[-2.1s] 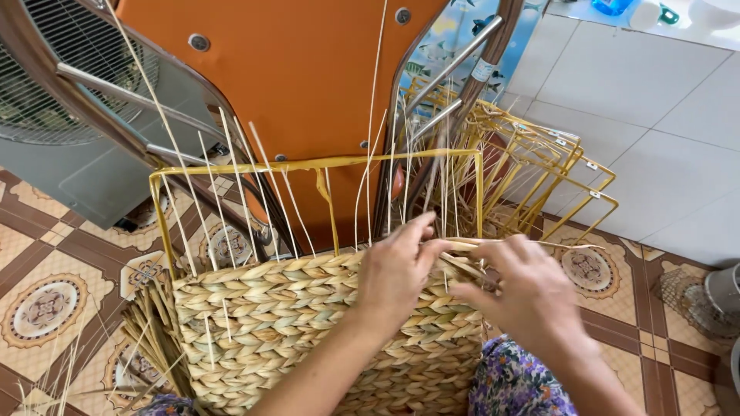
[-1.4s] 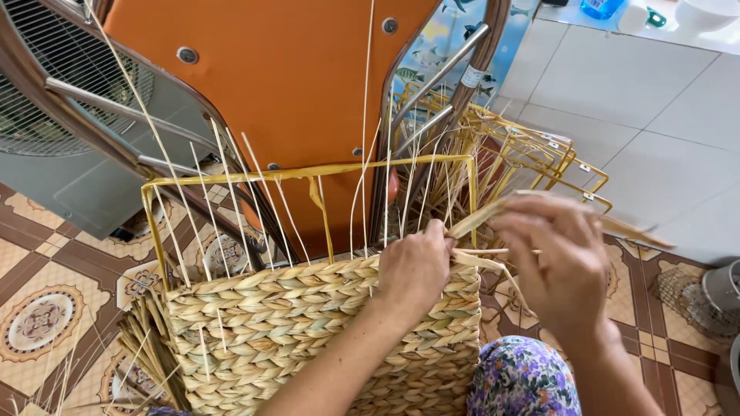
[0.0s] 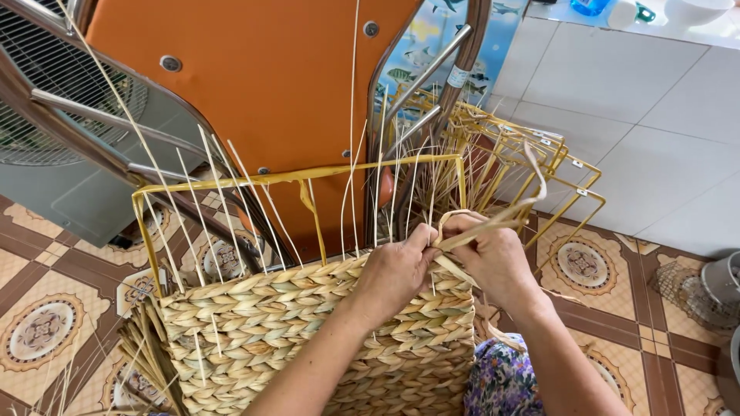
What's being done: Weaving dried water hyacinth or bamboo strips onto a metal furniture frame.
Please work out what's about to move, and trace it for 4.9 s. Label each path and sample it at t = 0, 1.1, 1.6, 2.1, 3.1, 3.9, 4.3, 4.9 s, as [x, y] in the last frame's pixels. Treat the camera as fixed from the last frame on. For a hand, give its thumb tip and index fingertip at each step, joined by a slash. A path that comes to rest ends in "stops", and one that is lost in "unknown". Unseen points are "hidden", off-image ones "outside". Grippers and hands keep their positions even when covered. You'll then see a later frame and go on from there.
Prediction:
short thick water hyacinth strand: [503, 216] [459, 314] [457, 266] [479, 206] [478, 227] [441, 214] [476, 222] [484, 223]
short thin water hyacinth strand: [458, 272] [477, 285] [496, 244] [490, 257] [480, 276] hidden hidden [409, 196]
left hand: [438, 248]/[433, 244] [441, 231]/[443, 213] [445, 233]/[445, 231] [457, 238]/[448, 242] [439, 221]/[438, 217] [459, 232]/[462, 233] [451, 240]/[441, 228] [450, 226]/[441, 226]
right hand: [454, 239]/[447, 225] [469, 249]/[470, 243] [473, 277]/[475, 262] [479, 224]/[483, 218] [486, 219]/[482, 213] [479, 259]/[468, 235] [459, 238]/[466, 226] [460, 245]/[460, 225]

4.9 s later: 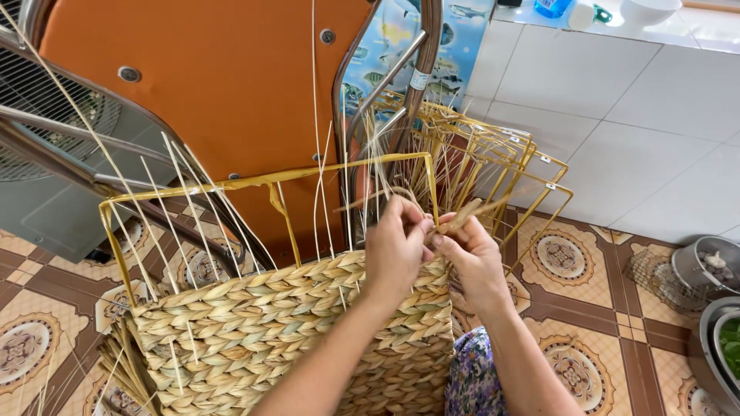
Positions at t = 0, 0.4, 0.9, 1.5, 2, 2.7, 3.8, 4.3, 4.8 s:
short thick water hyacinth strand: [460, 217] [418, 204] [427, 289] [418, 293] [425, 282] [428, 308] hidden hidden hidden
short thin water hyacinth strand: [387, 194] [492, 229] [408, 214] [447, 255] [419, 242] [404, 242] hidden hidden hidden
left hand: [428, 222]/[420, 223] [436, 260]/[424, 243] [412, 312]/[420, 324] [425, 237]/[420, 232] [398, 248]/[398, 228] [432, 282]/[426, 275] [91, 396]/[96, 370] outside outside
right hand: [440, 240]/[439, 220] [452, 236]/[453, 223] [430, 229]/[425, 216] [439, 226]/[436, 223] [429, 238]/[424, 224] [434, 236]/[431, 228] unknown

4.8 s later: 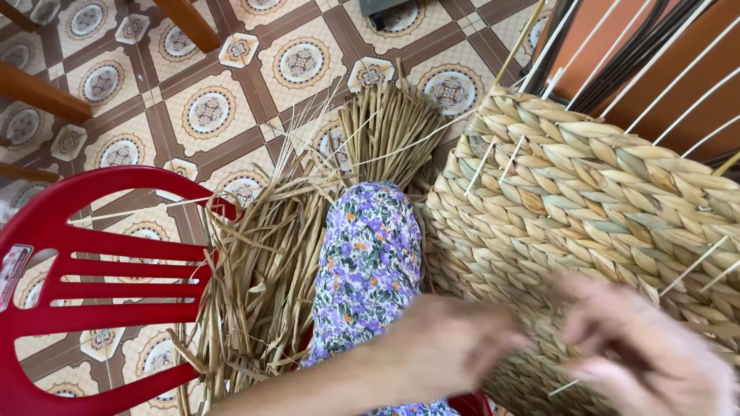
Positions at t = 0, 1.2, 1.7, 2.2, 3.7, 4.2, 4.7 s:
long wide water hyacinth strand: hidden [242, 259] [213, 280] [269, 238] [655, 228] outside hidden
long narrow water hyacinth strand: [538, 329] hidden hidden hidden [551, 259] [546, 253] [554, 233]
left hand: [502, 342]/[506, 322] [255, 230]/[254, 221] [237, 292]/[218, 296] [262, 224]/[271, 196] [570, 145]/[576, 117] [485, 168]/[460, 85] [528, 228]/[521, 216]

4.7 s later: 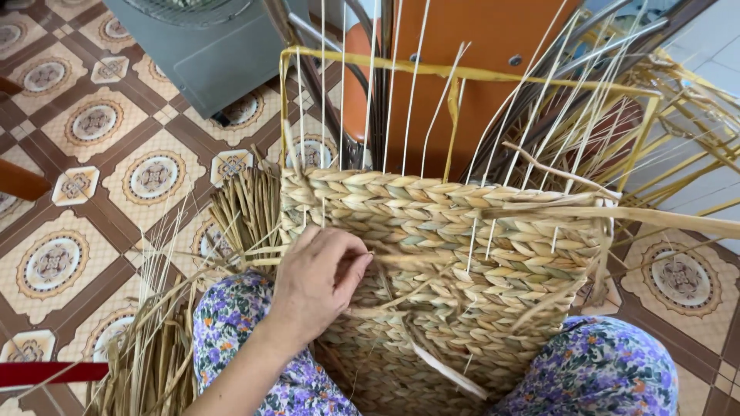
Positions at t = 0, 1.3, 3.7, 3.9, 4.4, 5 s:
short thin water hyacinth strand: [555, 172] [555, 172] [555, 172] [555, 172] [555, 172] [528, 151]
long wide water hyacinth strand: hidden [530, 318] [284, 84] [431, 124] [350, 249] [399, 222]
long narrow water hyacinth strand: [387, 261] [354, 254] hidden outside [733, 356] [733, 356]
left hand: [368, 263]/[360, 256] [362, 286]/[370, 276] [283, 94]/[290, 98] [405, 140]/[413, 130] [545, 194]/[560, 200] [591, 188]/[578, 166]

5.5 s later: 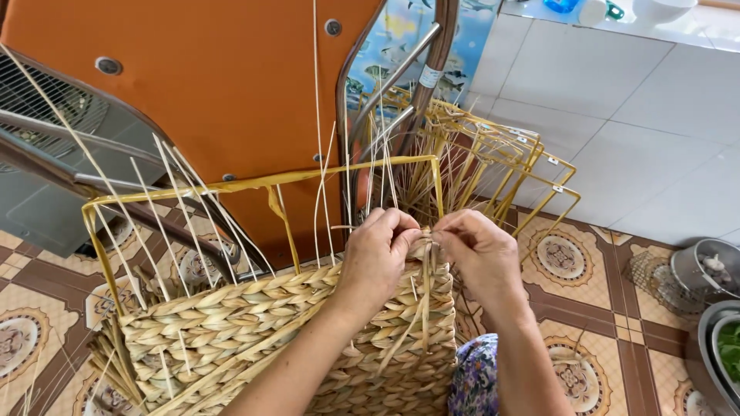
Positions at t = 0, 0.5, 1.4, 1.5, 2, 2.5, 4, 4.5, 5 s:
short thin water hyacinth strand: [347, 229] [353, 226] [384, 222] [386, 219] [374, 202] [331, 212] [289, 227] [283, 249] hidden
long wide water hyacinth strand: [266, 344] [276, 335] [369, 265] [235, 375] [214, 393] [236, 384] [240, 382] [246, 360] [279, 249]
left hand: [418, 228]/[411, 229] [424, 242]/[415, 242] [393, 245]/[381, 226] [410, 250]/[392, 238] [393, 241]/[391, 223] [411, 256]/[413, 220] [386, 265]/[373, 248] [381, 254]/[383, 243] [388, 269]/[371, 251]
right hand: [436, 235]/[437, 230] [434, 254]/[436, 249] [407, 235]/[403, 223] [410, 233]/[407, 223] [422, 229]/[415, 222] [420, 236]/[407, 228] [408, 231]/[409, 226] [429, 227]/[420, 215] [391, 236]/[391, 224]

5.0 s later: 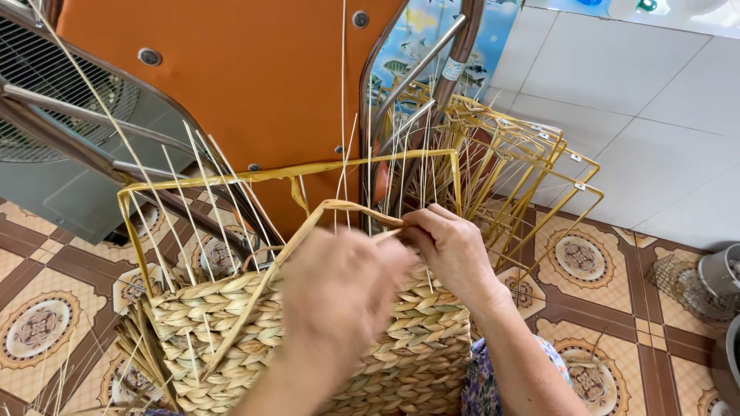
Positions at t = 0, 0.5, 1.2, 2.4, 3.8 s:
long wide water hyacinth strand: [295, 240] [306, 252] [325, 262] [224, 226] [252, 289]
left hand: [402, 263]/[385, 245] [384, 261]/[389, 247] [390, 245]/[391, 248] [379, 260]/[367, 234] [273, 329]/[279, 307]

